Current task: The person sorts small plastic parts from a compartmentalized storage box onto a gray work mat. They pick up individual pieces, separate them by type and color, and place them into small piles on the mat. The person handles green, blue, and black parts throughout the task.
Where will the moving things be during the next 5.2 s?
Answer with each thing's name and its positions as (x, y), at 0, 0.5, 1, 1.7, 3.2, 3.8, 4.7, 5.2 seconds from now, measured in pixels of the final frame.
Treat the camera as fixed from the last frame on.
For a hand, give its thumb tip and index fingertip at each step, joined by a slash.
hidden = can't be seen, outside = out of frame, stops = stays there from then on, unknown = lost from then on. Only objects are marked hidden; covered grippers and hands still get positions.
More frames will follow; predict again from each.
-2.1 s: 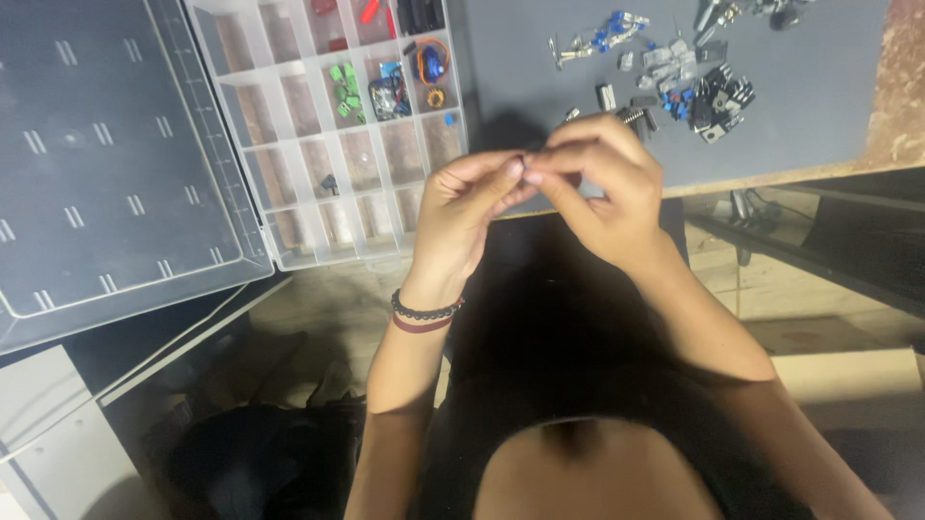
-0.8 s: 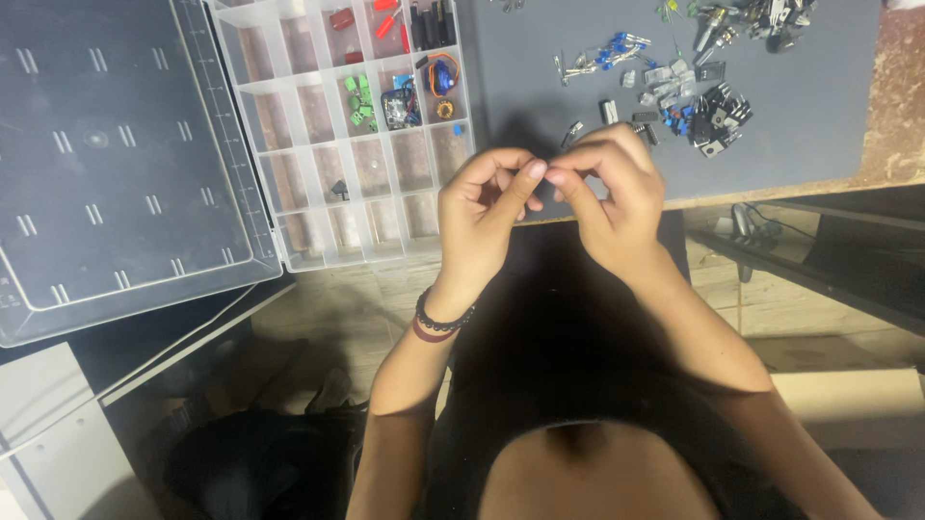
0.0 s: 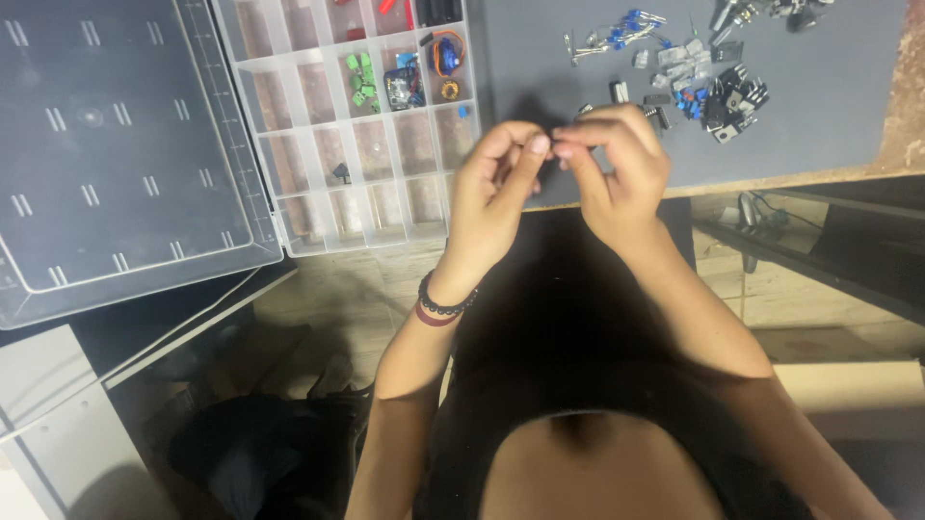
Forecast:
small blue trimmer component: (552, 147) (547, 136) hidden hidden (459, 120) stops
small blue trimmer component: hidden hidden hidden hidden (591, 100) (554, 145) (567, 153) (559, 154)
left hand: (539, 140)/(550, 137) (546, 141)/(551, 120) (443, 128)/(456, 118) (525, 127)/(518, 128) (556, 117)/(561, 83) (546, 146)/(562, 141) (548, 154)/(557, 138) (544, 165)/(544, 171)
right hand: (560, 138)/(558, 127) (561, 125)/(556, 147) (663, 82)/(659, 94) (703, 100)/(722, 81) (590, 105)/(598, 83) (556, 147)/(560, 123) (557, 148)/(565, 144) (557, 167)/(542, 147)

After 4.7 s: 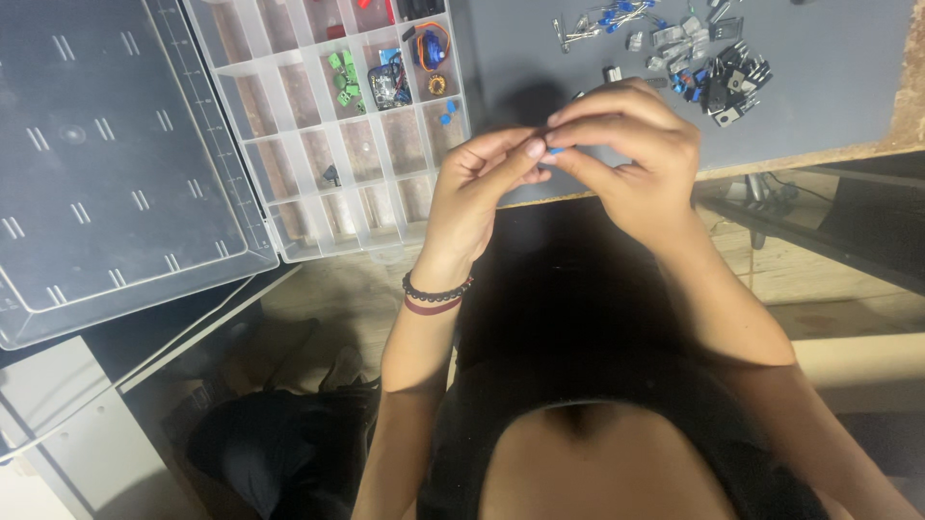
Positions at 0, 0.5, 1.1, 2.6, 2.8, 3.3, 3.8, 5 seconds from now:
small blue trimmer component: (555, 149) (546, 150) (534, 153) hidden hidden hidden (446, 108) (446, 108)
small dark blue component: hidden hidden hidden hidden hidden hidden (700, 91) (576, 107)
left hand: (537, 150)/(546, 133) (533, 162)/(533, 167) (521, 148)/(523, 139) (439, 129)/(441, 119) (438, 130)/(450, 110) (453, 119)/(447, 129) (569, 162)/(554, 180) (565, 119)/(574, 96)
right hand: (544, 146)/(552, 141) (545, 166)/(528, 146) (536, 155)/(538, 154) (570, 130)/(561, 132) (558, 167)/(577, 165) (644, 110)/(654, 101) (697, 99)/(697, 78) (572, 102)/(572, 105)

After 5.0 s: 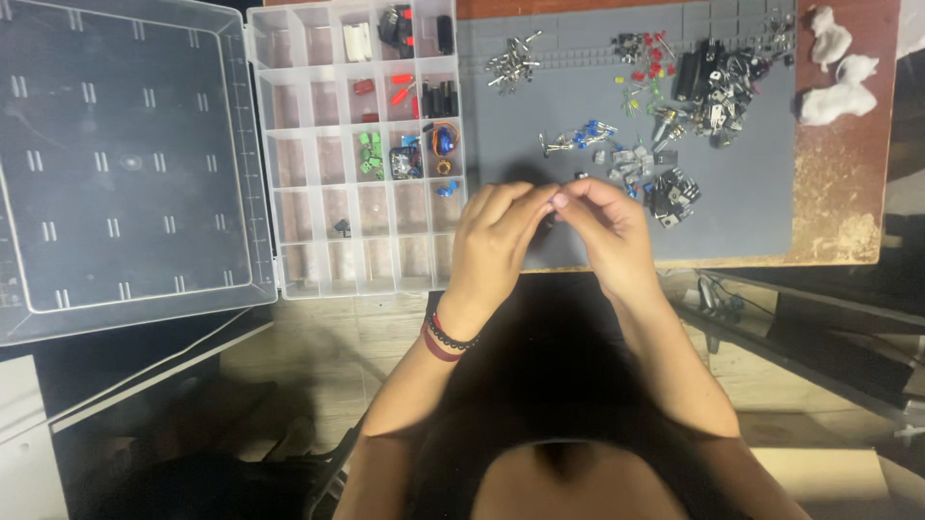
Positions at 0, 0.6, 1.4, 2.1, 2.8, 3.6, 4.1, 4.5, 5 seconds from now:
small dark blue component: (556, 199) (545, 198) (542, 220) (537, 227) (552, 228) (542, 227) stops
left hand: (549, 206)/(556, 190) (546, 204)/(544, 192) (550, 227)/(546, 220) (534, 214)/(539, 235) (542, 220)/(553, 231) (540, 221)/(554, 215) (538, 221)/(541, 211) (547, 231)/(550, 220) (534, 222)/(540, 211)
right hand: (554, 196)/(553, 199) (543, 205)/(546, 182) (537, 221)/(543, 214) (531, 227)/(538, 214) (532, 229)/(547, 217) (535, 227)/(532, 210) (539, 219)/(534, 206) (532, 229)/(530, 218) (539, 223)/(539, 214)

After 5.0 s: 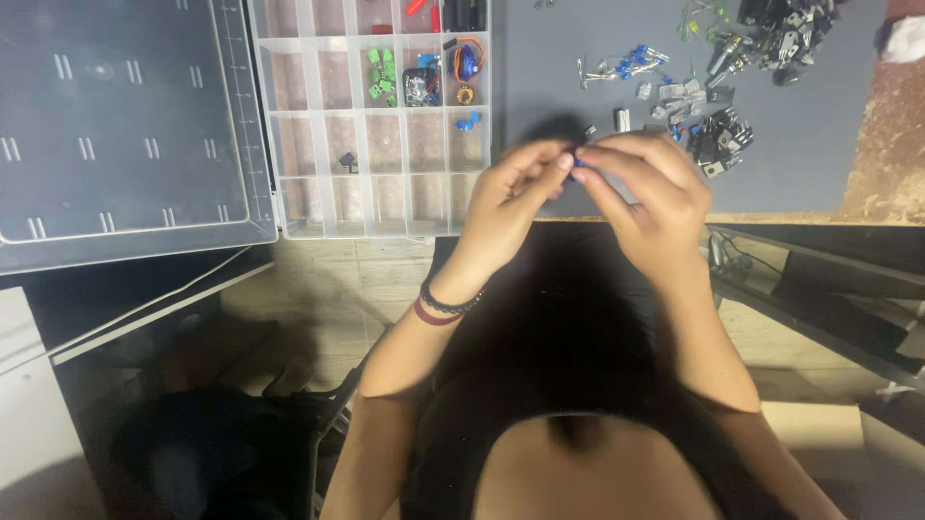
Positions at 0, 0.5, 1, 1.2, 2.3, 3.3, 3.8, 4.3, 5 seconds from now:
small dark blue component: (578, 162) (575, 190) (519, 169) (468, 134) hidden hidden hidden hidden hidden
small blue square component: hidden (707, 125) (707, 125) (708, 127) (713, 133) (637, 149) (623, 151) (609, 157) hidden
left hand: (567, 163)/(573, 151) (566, 182)/(577, 177) (526, 183)/(517, 158) (468, 141)/(471, 126) (534, 163)/(537, 159) (619, 157)/(630, 133) (617, 160)/(626, 136) (604, 167)/(614, 141) (592, 170)/(600, 152)
right hand: (576, 163)/(579, 152) (564, 190)/(572, 170) (576, 190)/(586, 175) (631, 150)/(639, 151) (708, 140)/(708, 112) (629, 153)/(622, 155) (613, 156)/(600, 153) (609, 163)/(585, 157) (603, 166)/(596, 151)

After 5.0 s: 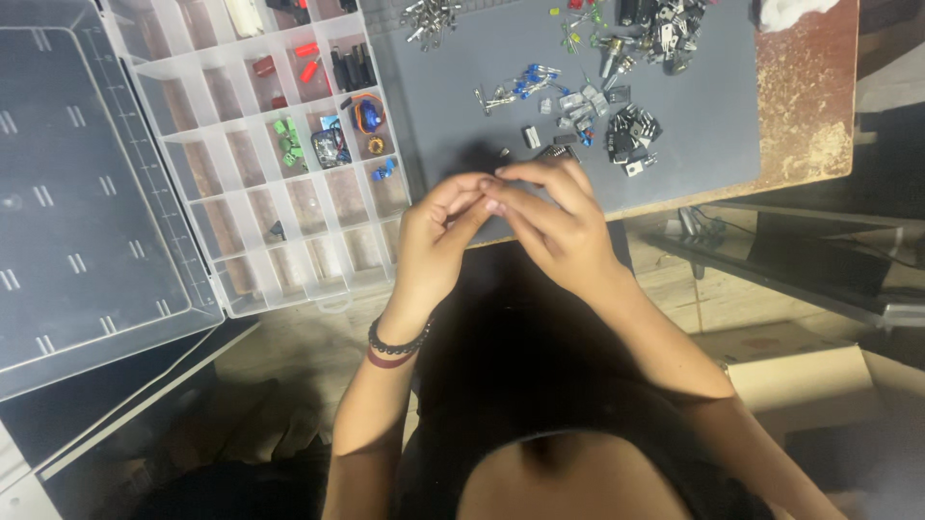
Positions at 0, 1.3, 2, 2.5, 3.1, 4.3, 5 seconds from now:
small blue square component: hidden (473, 203) (473, 210) hidden hidden (428, 194) (406, 190)
left hand: (495, 201)/(500, 182) (474, 210)/(478, 190) (479, 219)/(484, 196) (477, 226)/(477, 205) (467, 240)/(460, 227) (417, 197)/(418, 175) (420, 187)/(412, 168)
right hand: (499, 198)/(486, 187) (463, 208)/(468, 210) (461, 210)/(464, 201) (456, 218)/(457, 210) (449, 234)/(442, 228) (483, 192)/(485, 187) (594, 140)/(600, 134)

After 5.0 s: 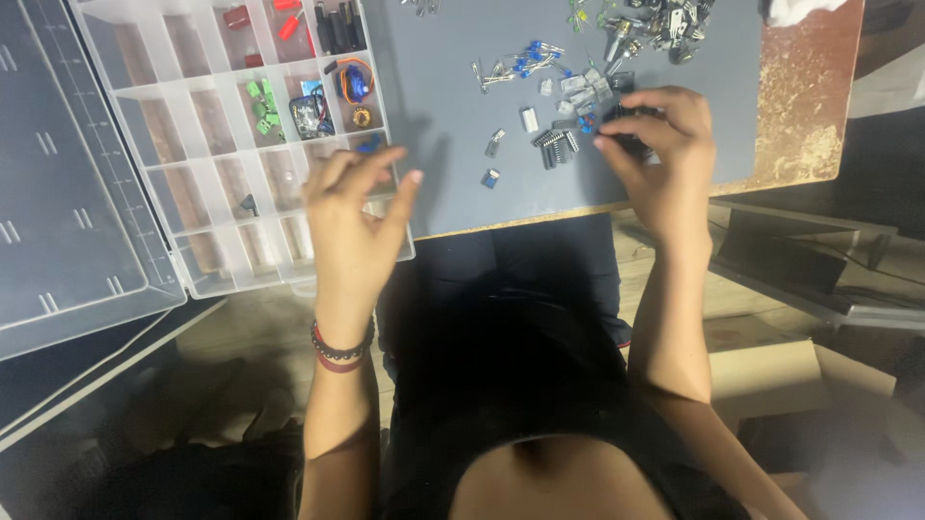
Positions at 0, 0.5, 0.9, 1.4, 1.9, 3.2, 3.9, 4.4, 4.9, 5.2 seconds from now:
tiny electronic component: hidden hidden hidden (617, 106) (510, 139) (485, 181) (480, 182) (482, 166) stops
left hand: (415, 173)/(407, 153) (545, 248)/(541, 233) (556, 224)/(558, 211) (543, 198)/(556, 178) (497, 147)/(511, 124) (464, 187)/(494, 172) (473, 185)/(484, 176) (475, 164)/(472, 159) stops
right hand: (597, 134)/(605, 128) (585, 132)/(598, 111) (592, 123)/(592, 118) (625, 109)/(617, 105) (520, 133)/(513, 131) (481, 182)/(488, 181) (480, 189)/(477, 184) (492, 169)/(485, 162) (489, 158)/(481, 151) (485, 156)/(480, 154)

